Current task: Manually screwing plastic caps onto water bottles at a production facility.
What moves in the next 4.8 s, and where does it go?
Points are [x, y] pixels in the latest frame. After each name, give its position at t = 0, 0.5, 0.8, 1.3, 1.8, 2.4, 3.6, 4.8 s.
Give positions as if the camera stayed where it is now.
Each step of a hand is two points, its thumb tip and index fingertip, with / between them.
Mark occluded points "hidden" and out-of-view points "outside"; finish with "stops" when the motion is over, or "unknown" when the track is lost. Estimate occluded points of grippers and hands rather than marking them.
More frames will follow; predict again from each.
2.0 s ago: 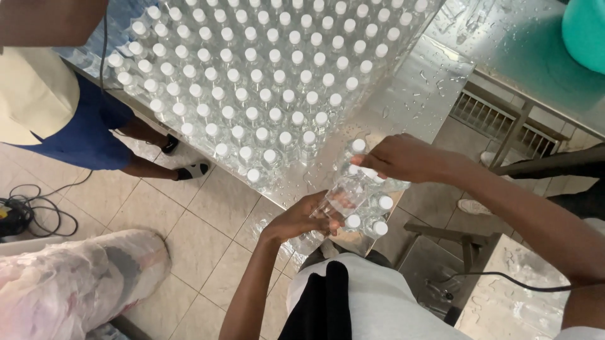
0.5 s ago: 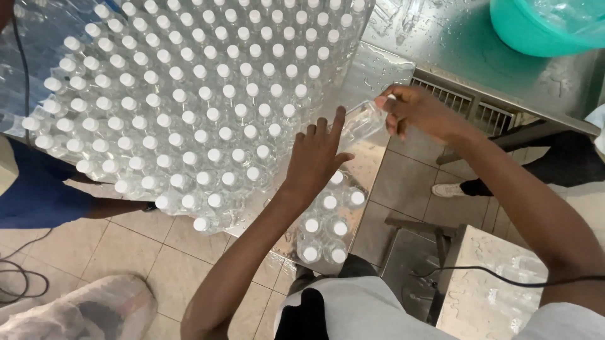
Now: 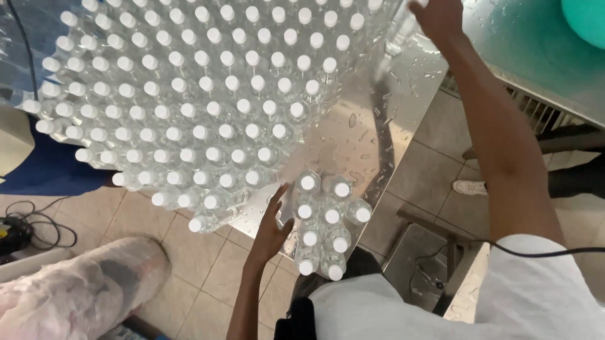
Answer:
clear water bottle with white cap: [386, 68] [393, 27] hidden hidden hidden hidden hidden hidden
clear water bottle with white cap: [305, 187] [305, 187] [313, 183] [254, 198] [273, 234] [301, 243] [380, 229] [371, 56]
left hand: [291, 219]/[286, 185] [287, 192]/[296, 163] [319, 193]/[322, 162] [252, 202]/[278, 169] [275, 225]/[299, 205] [301, 279]/[300, 222] [370, 259]/[370, 207] [299, 220]/[293, 186]

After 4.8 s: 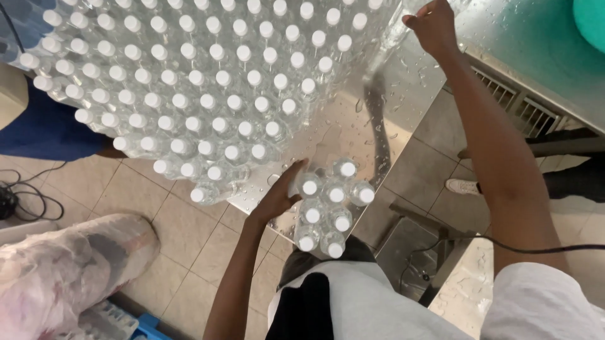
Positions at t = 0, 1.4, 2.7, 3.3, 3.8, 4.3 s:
clear water bottle with white cap: [394, 33] [407, 12] stops
clear water bottle with white cap: [307, 192] [302, 175] [353, 214] [395, 87] [382, 31] [387, 34]
clear water bottle with white cap: [341, 174] [341, 174] [341, 174] [341, 174] [336, 169] [338, 143]
left hand: [309, 195]/[305, 161] [297, 175]/[312, 164] [354, 247]/[351, 190] [342, 149]/[332, 127] [320, 173]/[346, 151] [337, 162]/[338, 134]
right hand: [404, 15]/[417, 22] [383, 174]/[379, 160] [398, 171]/[401, 203] [396, 66]/[408, 57] [385, 6]/outside [404, 87]/[415, 53]

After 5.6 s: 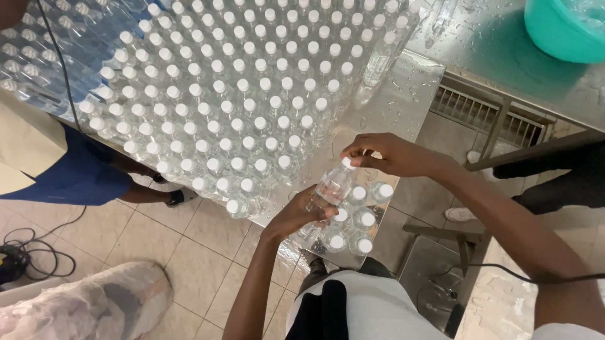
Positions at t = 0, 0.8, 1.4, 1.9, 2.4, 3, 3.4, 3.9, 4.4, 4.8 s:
clear water bottle with white cap: [332, 192] [337, 231] [394, 116] [367, 74] stops
clear water bottle with white cap: [353, 198] [353, 198] [353, 198] [353, 198] [344, 190] [362, 173] [332, 158] [326, 171] [341, 186] [353, 205]
left hand: [330, 215]/[335, 195] [342, 239]/[357, 236] [386, 141]/[384, 105] [319, 207]/[336, 184] [331, 194]/[340, 177] [362, 211]/[369, 158] [333, 170]/[342, 168] [330, 189]/[332, 177] [336, 213]/[346, 191] [346, 230]/[357, 213]
right hand: [351, 161]/[348, 160] [391, 218]/[389, 201] [417, 99]/[410, 108] [367, 62]/[375, 54] [356, 199]/[357, 186] [377, 164]/[372, 143] [369, 121]/[358, 111] [344, 137]/[336, 128] [378, 161]/[367, 140] [390, 172]/[404, 178]

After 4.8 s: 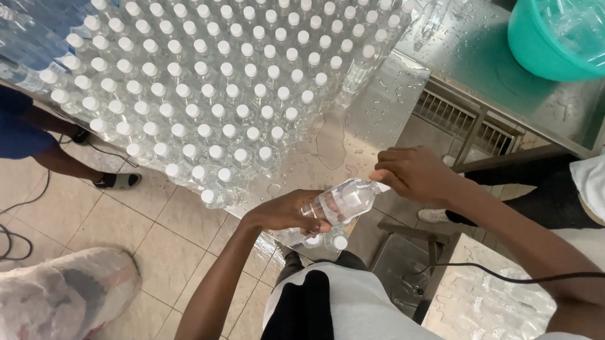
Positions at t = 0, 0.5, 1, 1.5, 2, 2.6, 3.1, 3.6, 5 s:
clear water bottle with white cap: [336, 205] [349, 222] [382, 128] [340, 98] [345, 89] stops
clear water bottle with white cap: [316, 214] [316, 214] [316, 214] [316, 214] [309, 203] [306, 163] [307, 181] [309, 190] [343, 134]
left hand: [327, 230]/[339, 213] [338, 232]/[348, 216] [372, 153]/[365, 116] [304, 224]/[310, 190] [313, 217]/[321, 188] [304, 162]/[315, 153] [305, 177]/[317, 178] [308, 202]/[321, 187] [325, 171]/[316, 142]
right hand: [375, 174]/[388, 181] [414, 214]/[405, 192] [407, 105]/[403, 109] [340, 81]/[350, 71] [369, 121]/[375, 103] [410, 166]/[410, 157] [372, 159]/[366, 150] [333, 157]/[323, 149] [347, 120]/[353, 114]

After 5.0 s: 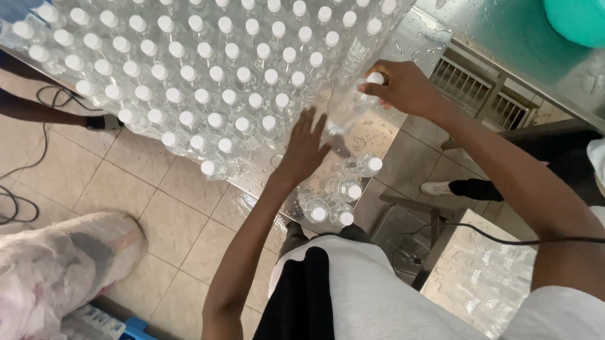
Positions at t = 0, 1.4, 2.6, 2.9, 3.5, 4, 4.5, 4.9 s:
clear water bottle with white cap: [354, 104] [342, 70] stops
clear water bottle with white cap: [313, 209] [303, 176] [299, 215] [303, 227] [343, 150] [337, 115] [329, 87] [329, 87]
left hand: [333, 144]/[325, 112] [307, 175]/[317, 172] [294, 228]/[320, 211] [294, 234]/[326, 232] [313, 162]/[318, 138] [326, 176]/[322, 152] [319, 199]/[328, 178] [328, 178]/[332, 159]
right hand: [361, 88]/[367, 81] [352, 126]/[344, 121] [345, 184]/[329, 173] [345, 210]/[332, 179] [375, 133]/[382, 114] [338, 107]/[345, 95] [362, 122]/[365, 109] [363, 162]/[374, 151]

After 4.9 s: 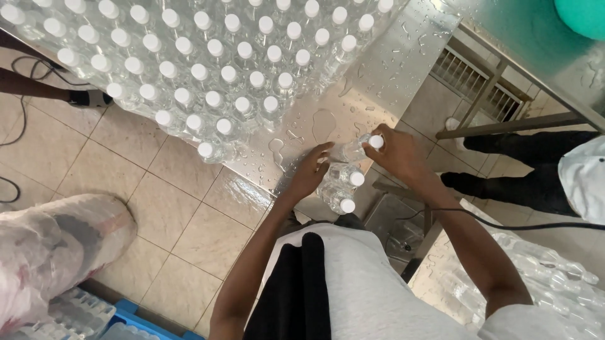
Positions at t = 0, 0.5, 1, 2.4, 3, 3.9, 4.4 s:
clear water bottle with white cap: [354, 150] [328, 138] [308, 163] [332, 168] [294, 219] [333, 133] [317, 88]
left hand: [327, 163]/[332, 143] [336, 161]/[334, 137] [315, 162]/[319, 158] [329, 199]/[318, 166] [287, 238]/[306, 226] [337, 153]/[319, 121] [339, 226]/[327, 176]
right hand: [364, 147]/[375, 137] [349, 98]/[346, 83] [346, 126]/[345, 112] [348, 138]/[380, 162] [328, 204]/[327, 180] [348, 119]/[346, 110] [321, 73]/[330, 59]

